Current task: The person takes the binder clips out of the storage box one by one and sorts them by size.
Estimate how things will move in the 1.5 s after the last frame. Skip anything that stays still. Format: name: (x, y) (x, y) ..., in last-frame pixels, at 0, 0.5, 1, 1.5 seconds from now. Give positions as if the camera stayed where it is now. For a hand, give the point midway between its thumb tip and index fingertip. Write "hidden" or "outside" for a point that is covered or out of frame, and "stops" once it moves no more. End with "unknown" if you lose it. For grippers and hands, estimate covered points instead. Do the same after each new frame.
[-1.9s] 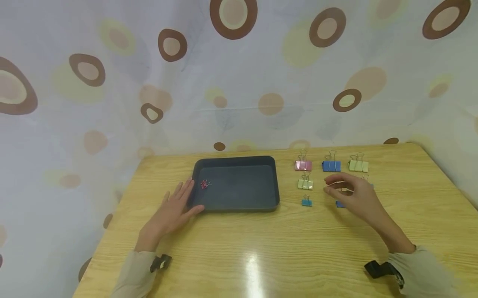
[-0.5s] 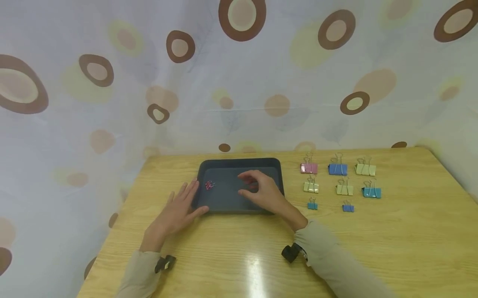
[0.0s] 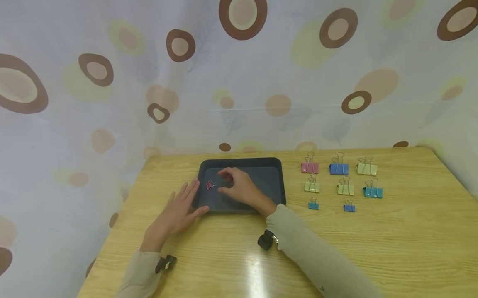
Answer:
small pink dotted binder clip: (210, 185) (210, 185) (209, 185) (220, 179)
right hand: (225, 181) (218, 182) (215, 184) (225, 179)

